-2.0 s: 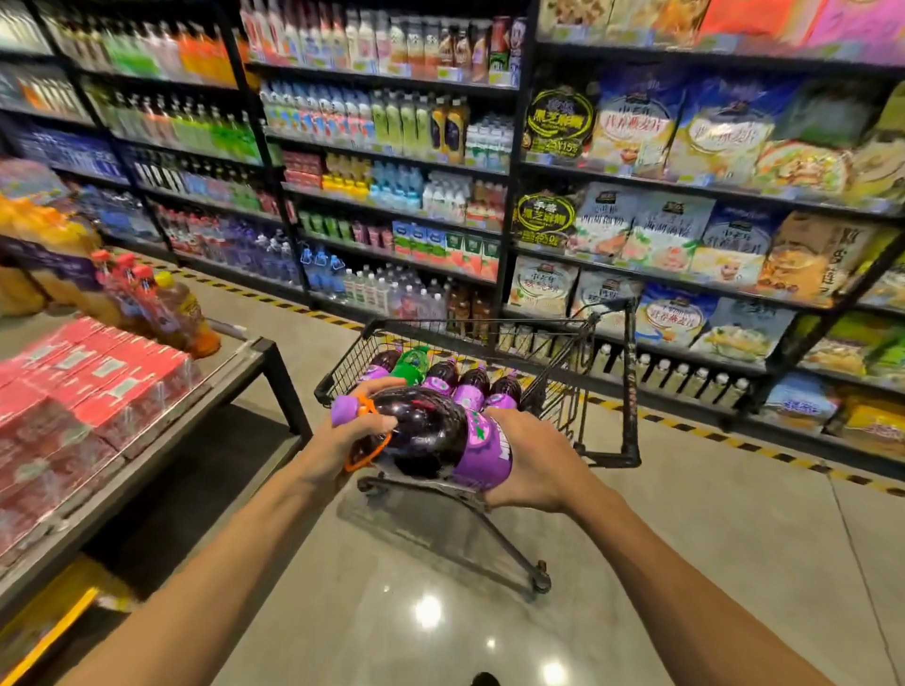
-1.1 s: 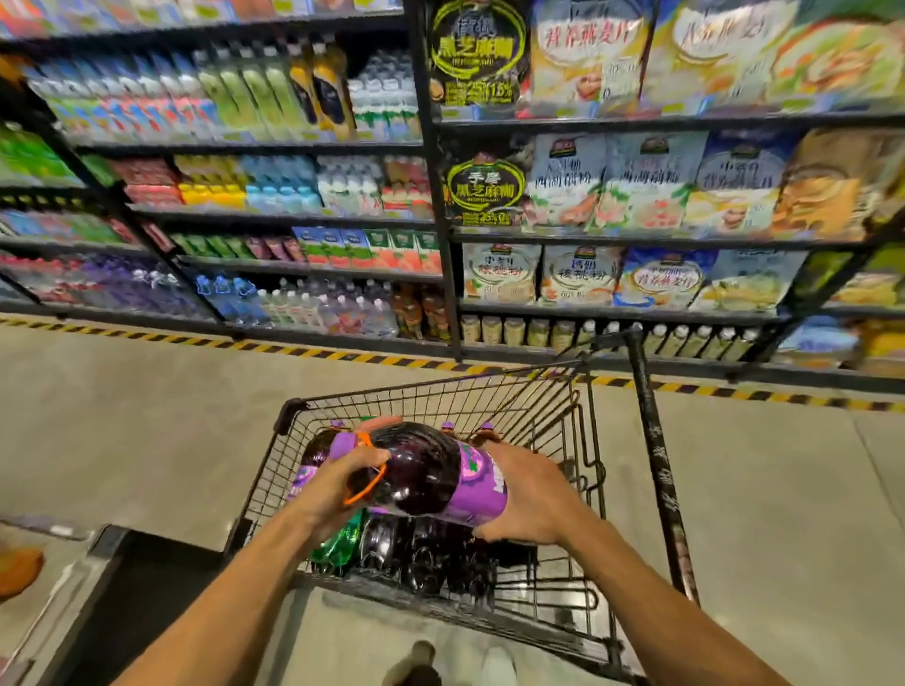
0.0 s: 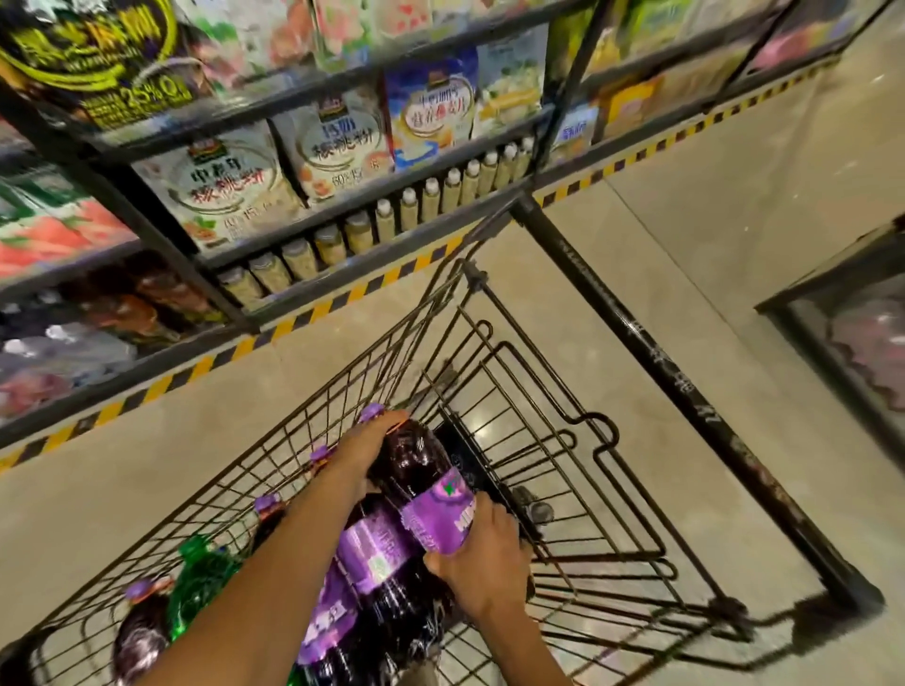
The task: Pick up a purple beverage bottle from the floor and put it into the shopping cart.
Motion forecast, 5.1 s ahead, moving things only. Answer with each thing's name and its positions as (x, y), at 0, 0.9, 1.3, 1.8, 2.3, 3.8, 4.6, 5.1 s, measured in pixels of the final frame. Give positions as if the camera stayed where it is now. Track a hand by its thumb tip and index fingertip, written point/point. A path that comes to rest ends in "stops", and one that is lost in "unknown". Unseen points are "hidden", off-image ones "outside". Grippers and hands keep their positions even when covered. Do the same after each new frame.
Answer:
purple-label soda bottle: (434, 502) (457, 510) (457, 510) hidden hidden hidden hidden hidden
left hand: (415, 410)/(407, 428) (459, 519)/(459, 438) (693, 599)/(695, 488) outside outside unknown
right hand: (427, 549)/(470, 490) (533, 547)/(549, 473) (773, 644)/(807, 550) outside outside unknown

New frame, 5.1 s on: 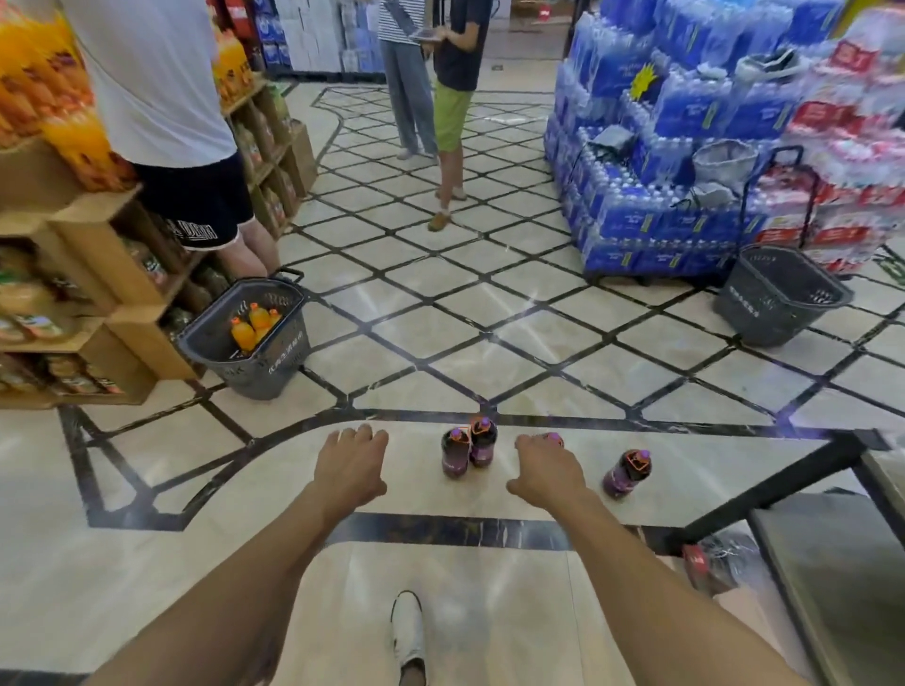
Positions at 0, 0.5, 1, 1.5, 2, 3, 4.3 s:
purple-label soda bottle: (455, 453) (455, 453) (455, 453) (455, 453) (457, 457) (411, 457) (378, 279)
left hand: (383, 480)/(381, 438) (393, 378)/(394, 351) (423, 375)/(425, 359) (429, 408)/(432, 393) (460, 450)/(463, 431) (404, 430)/(400, 425) (339, 233)/(337, 233)
right hand: (509, 481)/(521, 451) (479, 385)/(494, 366) (498, 382)/(508, 375) (483, 413)/(494, 406) (468, 456)/(478, 444) (426, 457)/(431, 437) (400, 274)/(397, 245)

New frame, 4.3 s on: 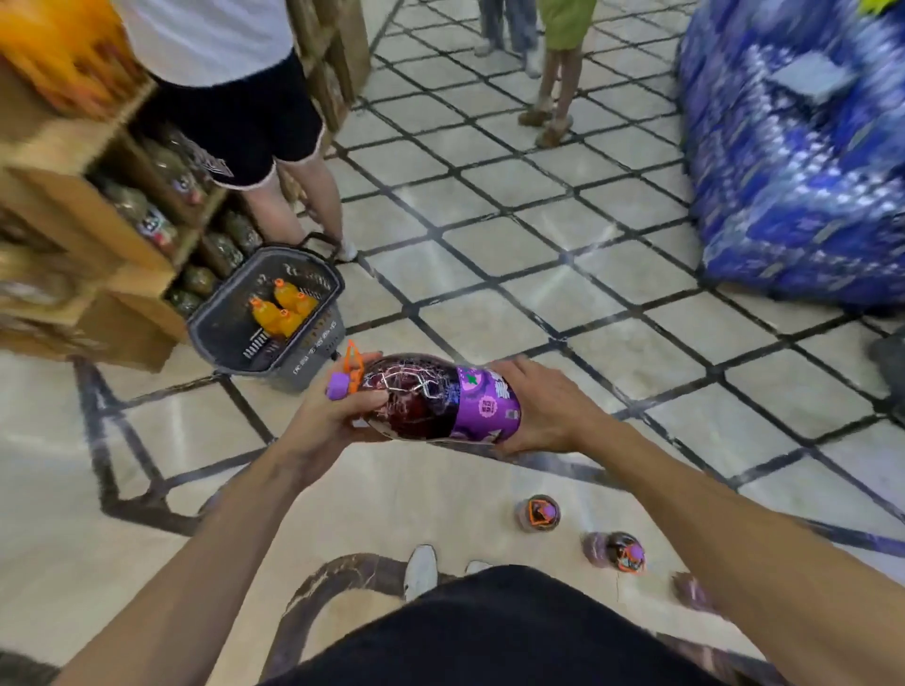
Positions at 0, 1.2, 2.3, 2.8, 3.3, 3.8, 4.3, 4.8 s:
purple-label soda bottle: (444, 400) outside hidden hidden hidden hidden hidden hidden
right hand: (487, 450)/(486, 370) outside unknown

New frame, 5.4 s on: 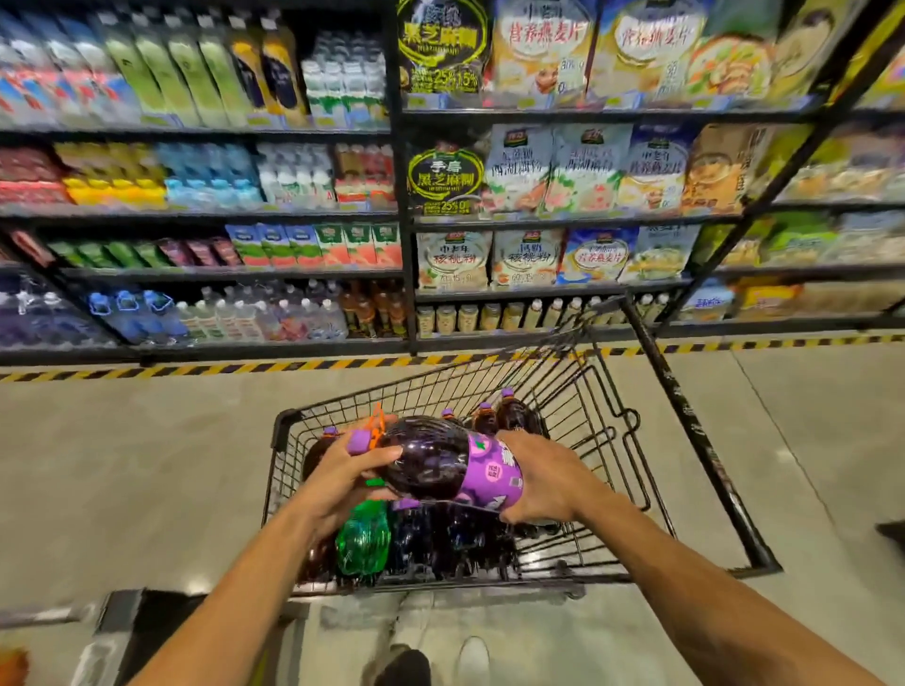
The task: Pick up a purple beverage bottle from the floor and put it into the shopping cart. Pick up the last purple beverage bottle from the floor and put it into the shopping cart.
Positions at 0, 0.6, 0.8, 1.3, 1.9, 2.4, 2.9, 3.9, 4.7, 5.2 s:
purple-label soda bottle: (455, 464) (472, 437) (479, 448) (481, 456) hidden hidden hidden hidden hidden hidden
left hand: (410, 464)/(402, 421) (482, 398)/(468, 398) (490, 414)/(481, 410) (492, 429)/(496, 405) outside unknown
right hand: (499, 520)/(498, 461) (451, 475)/(485, 463) (451, 469)/(496, 468) (509, 498)/(532, 477) outside unknown

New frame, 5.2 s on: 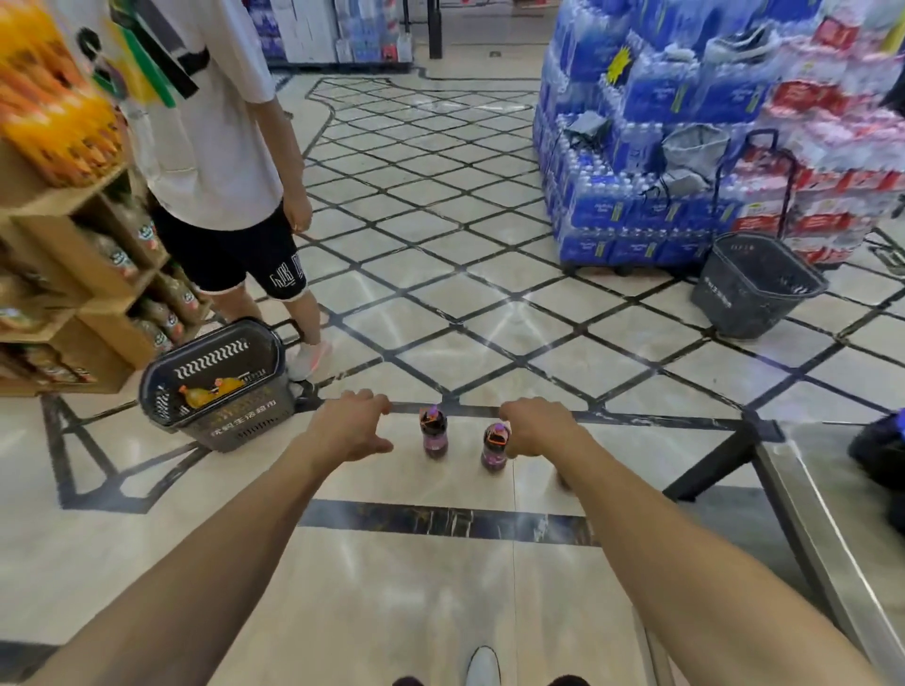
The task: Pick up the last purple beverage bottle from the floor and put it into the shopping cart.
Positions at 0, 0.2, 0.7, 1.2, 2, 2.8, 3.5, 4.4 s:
purple-label soda bottle: (434, 431) (434, 431) (434, 431) (434, 431) (434, 431) (424, 429) (400, 428) (395, 290)
left hand: (395, 443)/(387, 406) (387, 412)/(377, 380) (377, 345)/(371, 325) (389, 316)/(384, 303) (407, 408)/(402, 400) (424, 418)/(426, 399) (401, 409)/(396, 399) (379, 265)/(375, 251)
right hand: (513, 447)/(506, 420) (507, 405)/(504, 389) (473, 340)/(477, 323) (462, 319)/(467, 308) (443, 402)/(450, 393) (429, 431)/(433, 413) (404, 432)/(406, 418) (396, 293)/(398, 273)

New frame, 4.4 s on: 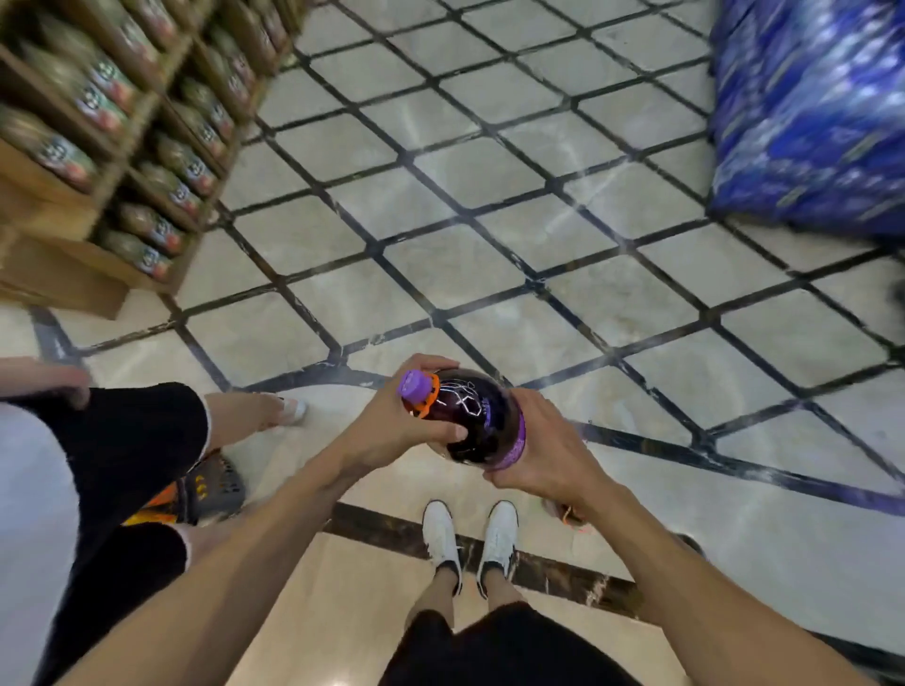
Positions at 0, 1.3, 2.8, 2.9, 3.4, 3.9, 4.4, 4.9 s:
purple-label soda bottle: (478, 420) outside hidden hidden hidden hidden hidden hidden
left hand: (459, 441)/(451, 373) outside unknown
right hand: (486, 478)/(492, 405) outside unknown

